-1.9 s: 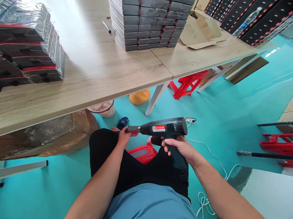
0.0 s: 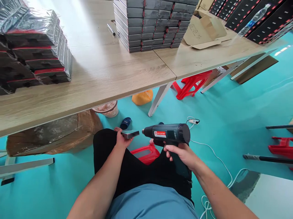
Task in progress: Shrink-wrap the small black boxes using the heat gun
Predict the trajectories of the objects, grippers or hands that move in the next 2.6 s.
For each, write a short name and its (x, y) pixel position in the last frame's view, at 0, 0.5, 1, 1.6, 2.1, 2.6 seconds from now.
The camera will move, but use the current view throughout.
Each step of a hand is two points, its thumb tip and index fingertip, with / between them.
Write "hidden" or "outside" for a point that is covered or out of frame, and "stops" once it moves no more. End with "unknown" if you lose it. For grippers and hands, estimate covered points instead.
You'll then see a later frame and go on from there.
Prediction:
dark teal heat gun: (171, 134) (168, 135) (164, 135) (175, 135) (166, 149) (157, 128)

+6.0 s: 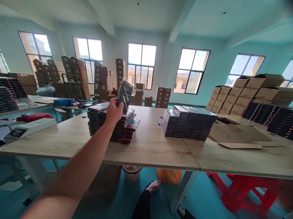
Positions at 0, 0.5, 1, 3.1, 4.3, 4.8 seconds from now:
small black box in plastic film: (125, 96) (170, 204) outside outside outside outside
left hand: (124, 104)/(122, 101) outside/(176, 211) outside (160, 207)/(165, 216) (165, 214)/outside (163, 210)/outside

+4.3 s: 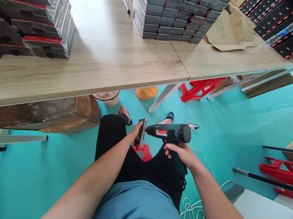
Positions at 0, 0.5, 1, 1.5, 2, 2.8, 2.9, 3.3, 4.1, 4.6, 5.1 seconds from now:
dark teal heat gun: (171, 134) (164, 142) (167, 126) (183, 142) (185, 140) (177, 128) (168, 136) (188, 133) (178, 131) (182, 127) (172, 123)
right hand: (166, 144)/(164, 145) (163, 151)/(163, 151) (162, 143)/(165, 144) (180, 151)/(174, 148) (181, 145)/(177, 144) (168, 140)/(167, 141) (165, 147)/(165, 147) (184, 139)/(181, 138) (173, 139)/(170, 138) (172, 137)/(170, 140) (169, 134)/(168, 134)

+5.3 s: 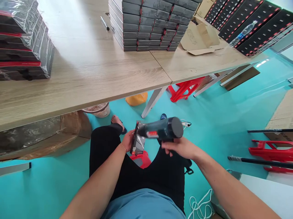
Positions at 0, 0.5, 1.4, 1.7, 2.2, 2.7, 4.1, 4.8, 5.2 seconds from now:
dark teal heat gun: (163, 130) (165, 143) (162, 150) (161, 153) (174, 143) (172, 141) (163, 141) (174, 138) (177, 146)
small black box in plastic film: (138, 140) (137, 138) (133, 133) (130, 130) stops
left hand: (136, 130)/(142, 132) (134, 129)/(140, 130) (128, 126)/(137, 125) (123, 126)/(132, 122) (122, 125)/(131, 123) (121, 127)/(127, 127) (121, 129)/(126, 128) (125, 130)/(127, 126) (127, 132)/(128, 129)
right hand: (161, 147)/(163, 148) (168, 156)/(170, 156) (161, 166)/(161, 166) (159, 166)/(158, 168) (167, 153)/(165, 154) (165, 151)/(162, 151) (155, 154)/(153, 155) (170, 146)/(166, 146) (175, 156)/(171, 154)

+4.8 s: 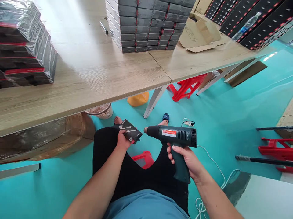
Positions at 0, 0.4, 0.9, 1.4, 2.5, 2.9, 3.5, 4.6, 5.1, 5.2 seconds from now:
dark teal heat gun: (176, 137) (179, 144) (173, 142) (172, 126) (169, 149) (183, 143) (181, 138) (154, 149) (161, 143) (172, 131)
small black box in plastic film: (130, 131) (133, 132) (136, 134) (139, 138) (134, 135) (133, 136) (137, 138) hidden (138, 135) (137, 137)
left hand: (127, 130)/(130, 126) (130, 132)/(130, 129) (133, 133)/(135, 131) (137, 135)/(137, 134) (131, 132)/(133, 129) (131, 126)/(140, 129) (136, 130)/(144, 131) unknown
right hand: (171, 145)/(168, 145) (177, 154)/(173, 153) (169, 153)/(165, 152) (167, 136)/(165, 135) (167, 165)/(167, 166) (181, 151)/(176, 150) (178, 145)/(175, 144) (157, 162)/(160, 161) (161, 159)/(162, 160) (164, 146)/(163, 148)

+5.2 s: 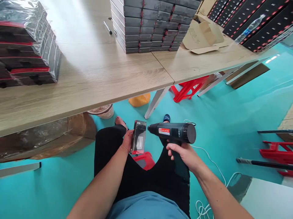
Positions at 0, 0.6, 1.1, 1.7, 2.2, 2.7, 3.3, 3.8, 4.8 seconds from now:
dark teal heat gun: (174, 133) (173, 128) (169, 148) (172, 146) (175, 140) (180, 142) (175, 150) (175, 153) (177, 132)
small black box in plastic film: (139, 137) (139, 138) (138, 136) (135, 135) (133, 132) (133, 133) (133, 134) (134, 135) hidden
left hand: (134, 130)/(140, 130) (135, 130)/(142, 130) (135, 129)/(144, 128) (128, 128)/(134, 128) (127, 130)/(130, 128) (129, 132)/(131, 128) (130, 134)/(131, 131) (131, 134)/(131, 131) unknown
right hand: (167, 148)/(165, 150) (166, 140)/(165, 141) (171, 163)/(171, 164) (170, 157)/(167, 156) (170, 151)/(167, 151) (176, 151)/(172, 149) (175, 162)/(170, 159) (173, 164)/(171, 166) (173, 142)/(170, 141)

